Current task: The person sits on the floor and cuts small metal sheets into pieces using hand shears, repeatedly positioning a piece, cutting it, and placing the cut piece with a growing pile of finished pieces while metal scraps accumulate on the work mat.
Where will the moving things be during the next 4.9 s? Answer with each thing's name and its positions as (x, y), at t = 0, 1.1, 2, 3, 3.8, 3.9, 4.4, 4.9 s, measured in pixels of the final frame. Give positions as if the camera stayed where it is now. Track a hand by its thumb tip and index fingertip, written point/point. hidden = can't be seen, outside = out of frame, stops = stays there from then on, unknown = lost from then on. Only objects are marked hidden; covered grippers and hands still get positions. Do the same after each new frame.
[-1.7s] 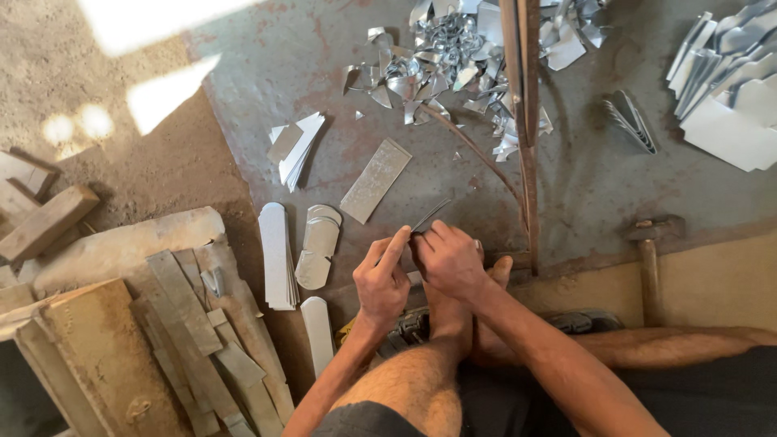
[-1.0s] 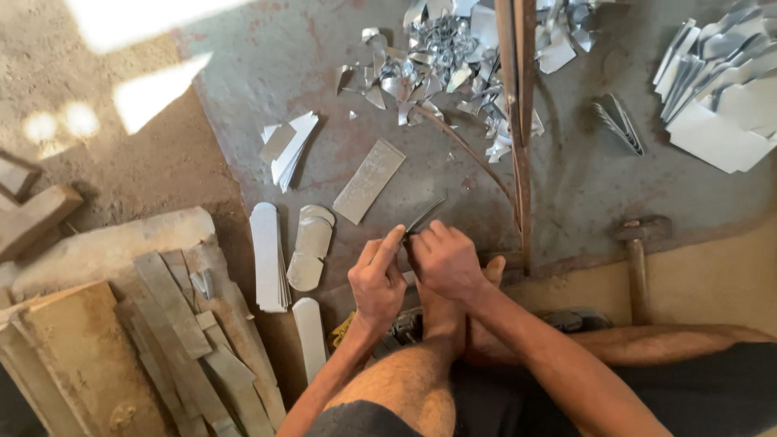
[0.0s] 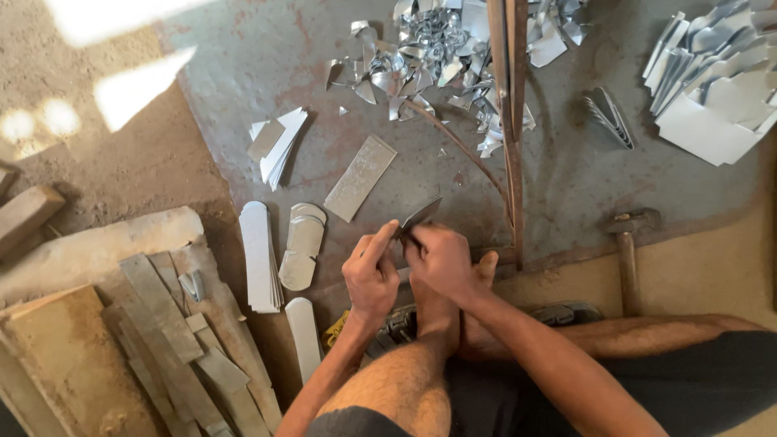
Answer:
shiny galvanized metal sheet: (415, 220) (390, 225) (381, 213) (427, 207) (433, 212) (432, 211) (437, 227) (449, 71)
large long-handled metal shears: (510, 124) (510, 124) (510, 124) (510, 124) (510, 124) (510, 124) (510, 124) (531, 123)
small dull metal rectangle: hidden hidden (352, 224) (333, 196) stops
left hand: (381, 251)/(394, 221) (380, 230)/(379, 210) (347, 224)/(349, 201) (382, 233)/(386, 193) (430, 250)/(406, 173) (426, 246)/(402, 171) (430, 238)/(436, 167) (455, 93)/(427, 3)
right hand: (411, 235)/(410, 240) (414, 229)/(408, 172) (401, 213)/(368, 176) (422, 211)/(421, 200) (419, 226)/(421, 211) (417, 223)/(421, 208) (434, 240)/(449, 153) (502, 313)/(520, 287)

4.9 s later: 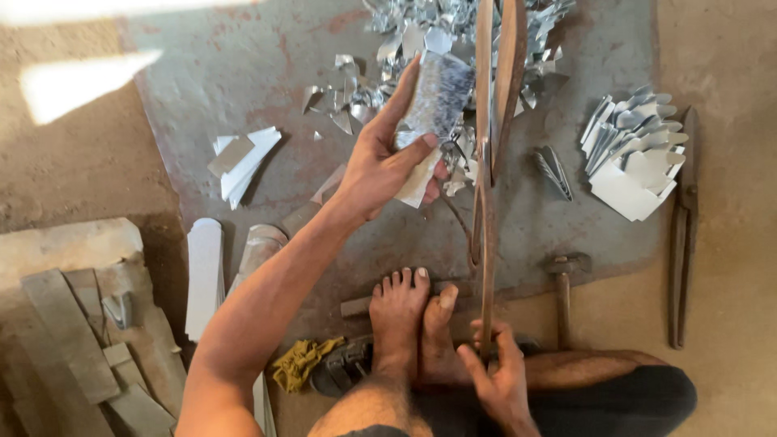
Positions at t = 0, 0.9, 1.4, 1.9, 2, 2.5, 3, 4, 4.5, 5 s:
shiny galvanized metal sheet: (432, 121) (450, 140) (449, 139) (440, 128) (440, 127) (453, 113) stops
left hand: (436, 141)/(417, 59) (450, 166)/(449, 83) (447, 159)/(453, 79) (434, 148)/(465, 69) (431, 154)/(448, 58) (432, 136)/(415, 101) (419, 119)/(416, 122) unknown
right hand: (455, 347)/(472, 321) (465, 340)/(462, 313) (465, 321)/(461, 298) (463, 324)/(458, 296) (464, 323)/(459, 295) (464, 319)/(459, 293) (463, 331)/(462, 300) (461, 322)/(466, 287) (463, 323)/(479, 285) (463, 329)/(491, 289)

